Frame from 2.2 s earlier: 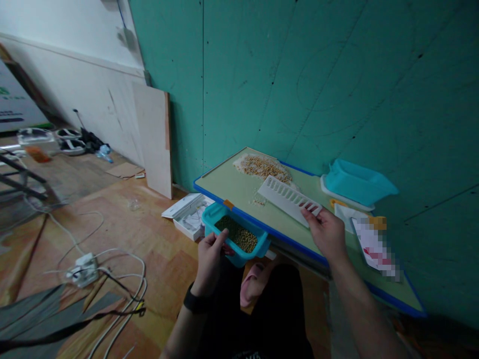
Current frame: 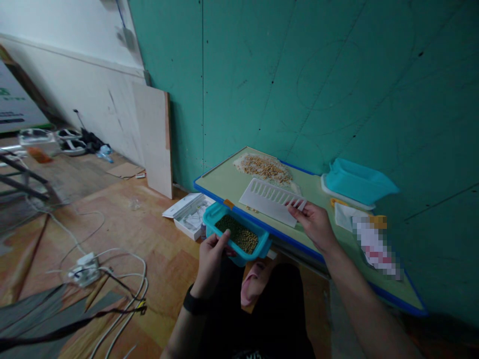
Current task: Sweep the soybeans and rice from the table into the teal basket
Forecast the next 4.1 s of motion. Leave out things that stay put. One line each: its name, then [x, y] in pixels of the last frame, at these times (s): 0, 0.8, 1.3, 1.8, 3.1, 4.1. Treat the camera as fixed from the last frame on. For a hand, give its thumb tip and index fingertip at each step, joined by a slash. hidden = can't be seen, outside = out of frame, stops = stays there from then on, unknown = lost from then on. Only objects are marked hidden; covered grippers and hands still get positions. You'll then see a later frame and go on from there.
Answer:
white slotted plastic plate: [272, 200] [271, 211] [237, 212] [245, 189] [296, 183] [297, 182]
right hand: [287, 207]/[285, 205] [288, 218]/[285, 216] [261, 230]/[249, 219] [247, 205]/[244, 195] [306, 201]/[305, 202] [304, 186]/[302, 186]

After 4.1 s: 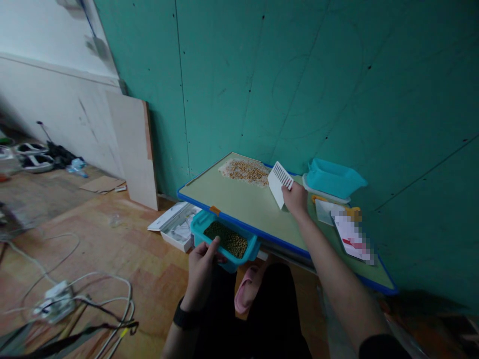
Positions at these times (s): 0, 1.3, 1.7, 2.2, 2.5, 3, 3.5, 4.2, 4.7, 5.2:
white slotted plastic plate: [279, 183] [276, 180] [272, 181] [267, 178] [262, 177] [256, 176] [257, 176] [256, 176] [255, 177] [251, 179]
pile of soybeans and rice: [245, 172] [245, 172] [245, 171] [242, 170] [240, 170] [236, 169] [237, 170] [237, 169] [238, 168] [250, 164]
right hand: [286, 187]/[284, 187] [282, 184]/[282, 181] [279, 185]/[279, 182] [276, 182]/[276, 182] [271, 182]/[271, 183] [266, 179]/[265, 177] [267, 179]/[266, 179] [266, 179]/[265, 178] [265, 179]/[265, 179] [260, 180]/[260, 179]

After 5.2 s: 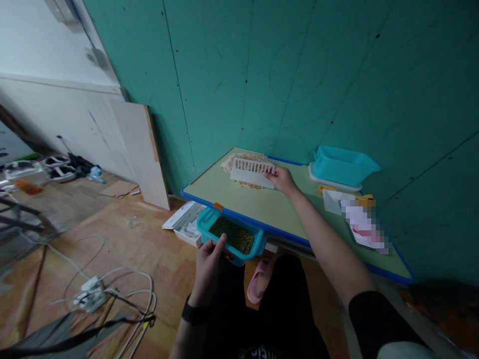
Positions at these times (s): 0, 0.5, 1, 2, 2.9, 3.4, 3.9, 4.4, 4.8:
white slotted plastic plate: [253, 173] [250, 173] [247, 175] [245, 178] [250, 199] [242, 217] [268, 179] [251, 172] [251, 174]
right hand: [262, 173]/[262, 172] [260, 174]/[261, 175] [257, 176]/[258, 176] [254, 178]/[255, 178] [263, 203]/[260, 202] [260, 223]/[251, 220] [279, 184]/[280, 184] [260, 172]/[262, 173] [259, 173]/[262, 174]

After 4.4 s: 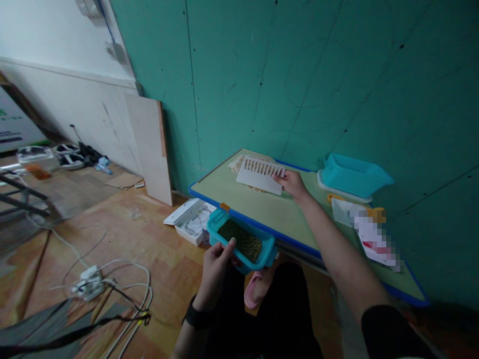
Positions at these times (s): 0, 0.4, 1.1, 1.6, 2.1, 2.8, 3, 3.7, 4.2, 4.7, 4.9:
white slotted plastic plate: [260, 175] [260, 176] [257, 177] [254, 180] [253, 181] [251, 184] [250, 185] [257, 207] [278, 188] stops
right hand: [270, 175]/[271, 176] [269, 176]/[271, 178] [267, 178]/[269, 179] [265, 180]/[266, 180] [263, 182]/[264, 181] [261, 186]/[262, 185] [261, 188]/[262, 187] [272, 212]/[270, 211] [291, 191]/[291, 189] stops

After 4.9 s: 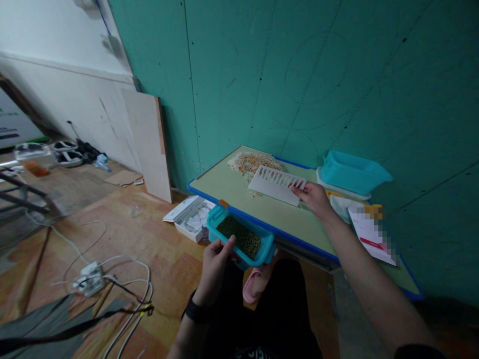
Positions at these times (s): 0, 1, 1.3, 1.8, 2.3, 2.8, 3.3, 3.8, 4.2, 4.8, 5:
white slotted plastic plate: [276, 185] [271, 195] [267, 209] [242, 213] [240, 196] [269, 204] [294, 194] [311, 221] [310, 190] [278, 173] [277, 177]
right hand: [289, 188]/[289, 187] [285, 199]/[284, 197] [282, 215]/[279, 213] [268, 226]/[252, 216] [247, 213]/[241, 202] [287, 224]/[275, 211] [309, 210]/[303, 203] [337, 237]/[319, 225] [325, 197]/[321, 195] [290, 174]/[291, 174] [288, 176]/[289, 176]

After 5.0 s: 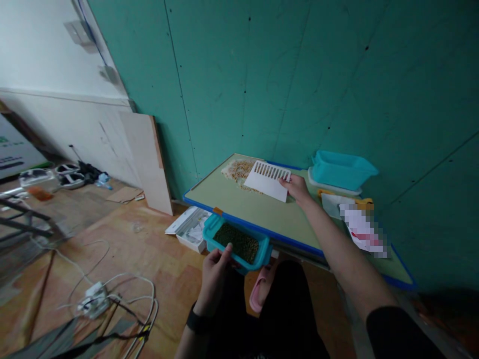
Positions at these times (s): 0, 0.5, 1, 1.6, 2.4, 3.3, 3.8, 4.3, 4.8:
white slotted plastic plate: [267, 181] [265, 182] [260, 184] [256, 187] [254, 190] [274, 199] [279, 207] [276, 217] [273, 203]
left hand: [231, 245]/[228, 260] [231, 246]/[229, 260] [231, 245]/[229, 260] [231, 245]/[229, 259] [231, 245]/[231, 257] [229, 243]/[228, 258] [230, 243]/[230, 256] [228, 241]/[228, 256] [219, 240]/[218, 254]
right hand: [278, 179]/[279, 179] [274, 181]/[275, 181] [270, 182]/[272, 183] [267, 186]/[270, 185] [265, 188]/[267, 186] [285, 199]/[288, 197] [293, 206]/[296, 206] [288, 217]/[291, 215] [283, 205]/[287, 203]

